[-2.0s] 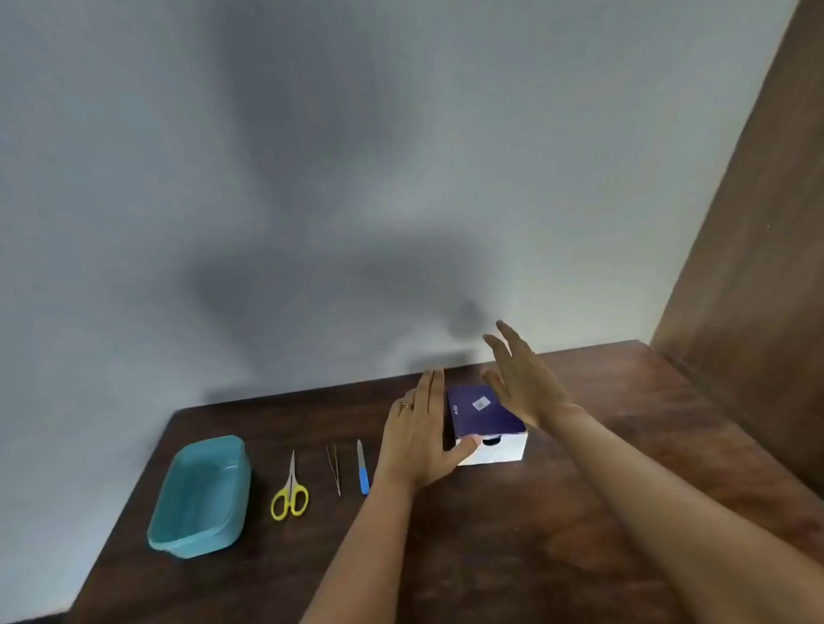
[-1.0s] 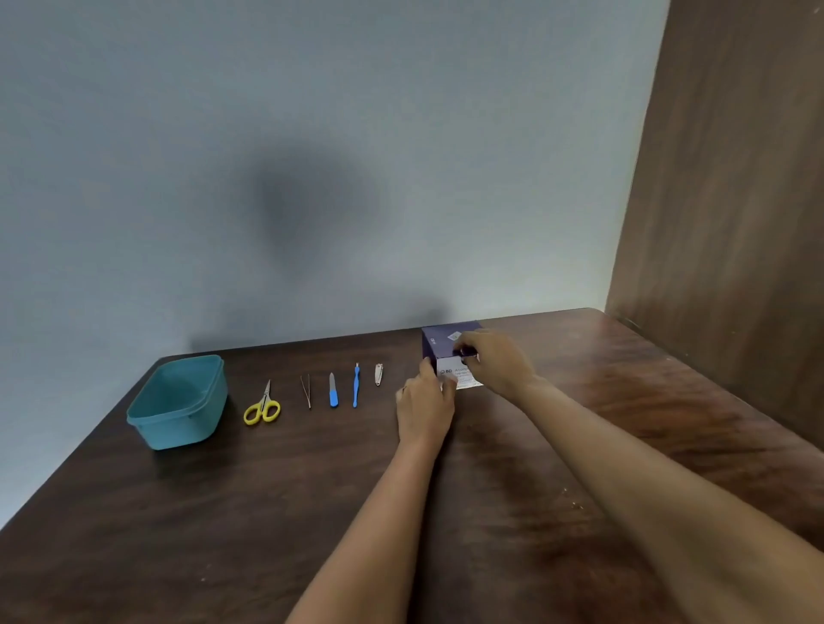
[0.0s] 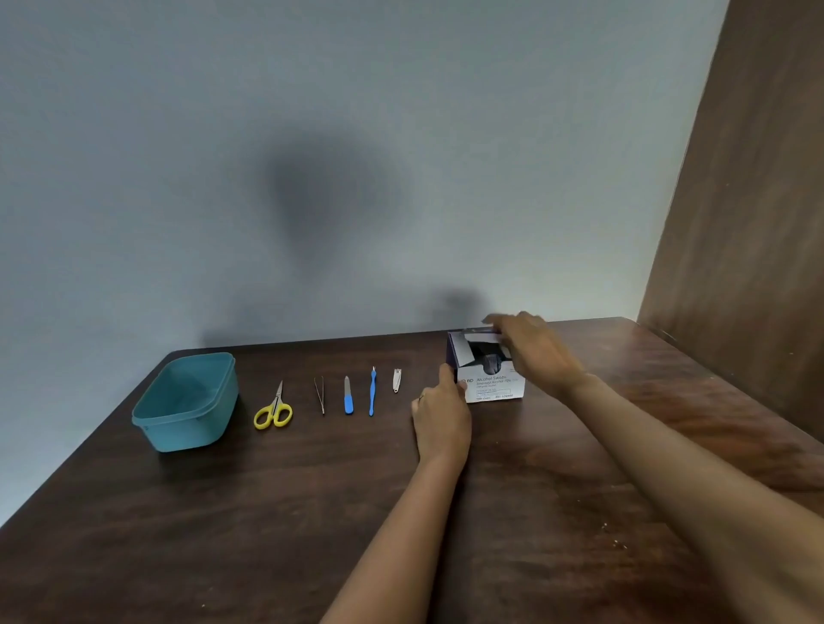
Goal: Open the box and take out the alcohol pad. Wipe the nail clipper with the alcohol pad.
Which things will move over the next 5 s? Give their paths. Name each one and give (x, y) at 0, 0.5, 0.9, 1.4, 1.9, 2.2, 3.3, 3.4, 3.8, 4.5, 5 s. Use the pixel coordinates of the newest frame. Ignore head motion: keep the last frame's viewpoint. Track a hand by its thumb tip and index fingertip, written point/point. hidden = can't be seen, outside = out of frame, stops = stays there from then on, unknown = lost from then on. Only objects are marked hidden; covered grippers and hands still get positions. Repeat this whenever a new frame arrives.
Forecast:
white alcohol pad packet: hidden hidden hidden hidden (489, 321) (502, 318) (443, 394) (440, 394) (440, 394) (435, 397) (435, 402)
left hand: (455, 380)/(453, 381) (458, 378)/(455, 379) (459, 378)/(454, 377) (459, 377)/(455, 375) (460, 377)/(455, 378) (462, 378)/(449, 373) (426, 402)/(435, 412) (422, 398)/(431, 410) (419, 398)/(426, 402) (412, 401)/(425, 404) (426, 400)/(432, 401)
right hand: (518, 341)/(490, 321) (499, 336)/(492, 329) (494, 364)/(486, 361) (495, 364)/(493, 358) (497, 322)/(499, 326) (508, 326)/(518, 337) (440, 404)/(443, 385) (436, 404)/(445, 387) (434, 404)/(448, 394) (428, 404)/(439, 391) (431, 410)/(440, 410)

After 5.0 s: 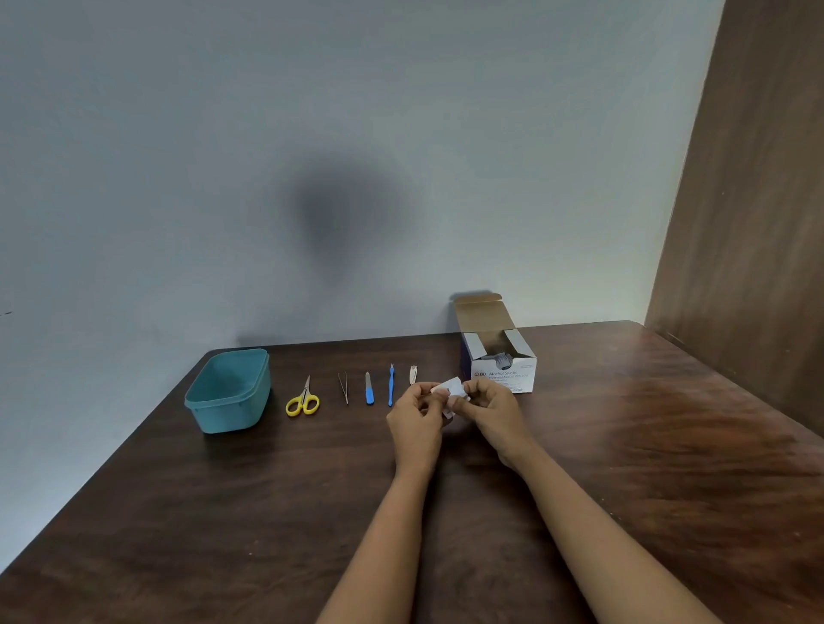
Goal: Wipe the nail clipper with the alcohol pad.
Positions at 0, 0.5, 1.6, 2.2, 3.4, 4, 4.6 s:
small white alcohol pad: hidden hidden (499, 365) (495, 366) (428, 403) (424, 403) (419, 406)
silver nail clipper: (413, 374) (413, 374) hidden hidden (399, 396) (396, 400) (396, 406)
left hand: (440, 391)/(446, 390) (438, 387)/(443, 391) (431, 367)/(430, 361) (408, 373)/(409, 376) (402, 414)/(395, 406) (409, 403)/(404, 398) (408, 404)/(398, 403)
right hand: (445, 400)/(453, 400) (453, 388)/(454, 398) (495, 363)/(506, 367) (491, 364)/(498, 366) (422, 405)/(432, 401) (421, 406)/(427, 403) (417, 406)/(414, 401)

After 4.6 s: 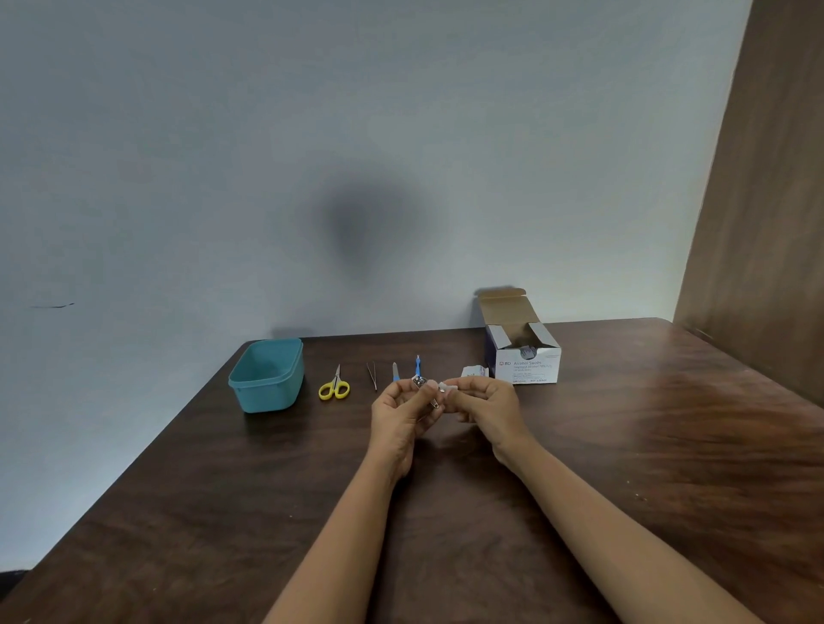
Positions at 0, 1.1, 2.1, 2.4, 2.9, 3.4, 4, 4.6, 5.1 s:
small white alcohol pad: (445, 390) (461, 386) (452, 388) (452, 387) (457, 386) (465, 378) (464, 384) stops
silver nail clipper: (425, 387) (441, 385) (447, 401) (449, 400) (452, 395) stops
left hand: (436, 386)/(427, 386) (447, 394)/(442, 390) (453, 402)/(448, 405) (455, 406)/(450, 406) (460, 409)/(452, 405) (460, 403)/(462, 408) stops
right hand: (444, 390)/(441, 385) (458, 379)/(453, 390) (449, 384)/(449, 389) (449, 380)/(447, 396) (453, 384)/(446, 393) (465, 372)/(454, 384) (457, 379)/(452, 392) stops

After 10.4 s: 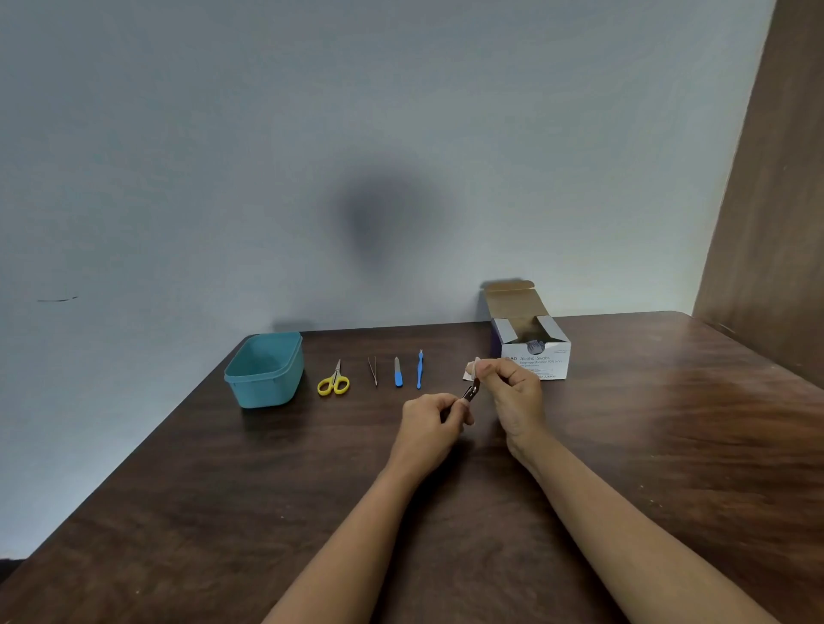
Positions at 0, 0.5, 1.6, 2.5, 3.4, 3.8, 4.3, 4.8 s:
small white alcohol pad: (475, 367) (466, 374) (460, 378) (480, 367) (469, 369) (467, 369) (460, 371) (460, 376)
silver nail clipper: (472, 390) (467, 392) (459, 389) (478, 395) (451, 373) stops
left hand: (463, 398)/(473, 420) (459, 395)/(471, 416) (455, 392)/(468, 414) (469, 404)/(475, 429) (450, 382)/(465, 402) stops
right hand: (478, 366)/(471, 366) (460, 377)/(464, 373) (456, 378)/(458, 378) (477, 362)/(474, 373) (473, 370)/(465, 366) (466, 375)/(460, 367) (464, 378)/(453, 366) (457, 383)/(460, 377)

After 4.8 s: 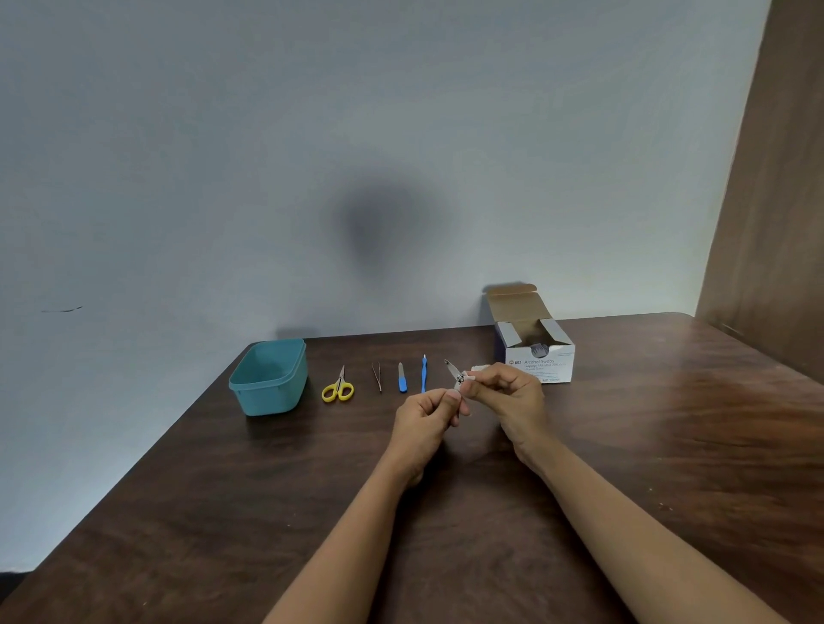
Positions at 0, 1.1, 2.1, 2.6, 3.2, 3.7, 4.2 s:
right hand: (462, 388)/(465, 381) (462, 383)/(457, 390) (456, 385)/(453, 388) (462, 377)/(456, 386) (459, 384)/(455, 396) (459, 383)/(448, 392) (459, 391)/(459, 368)

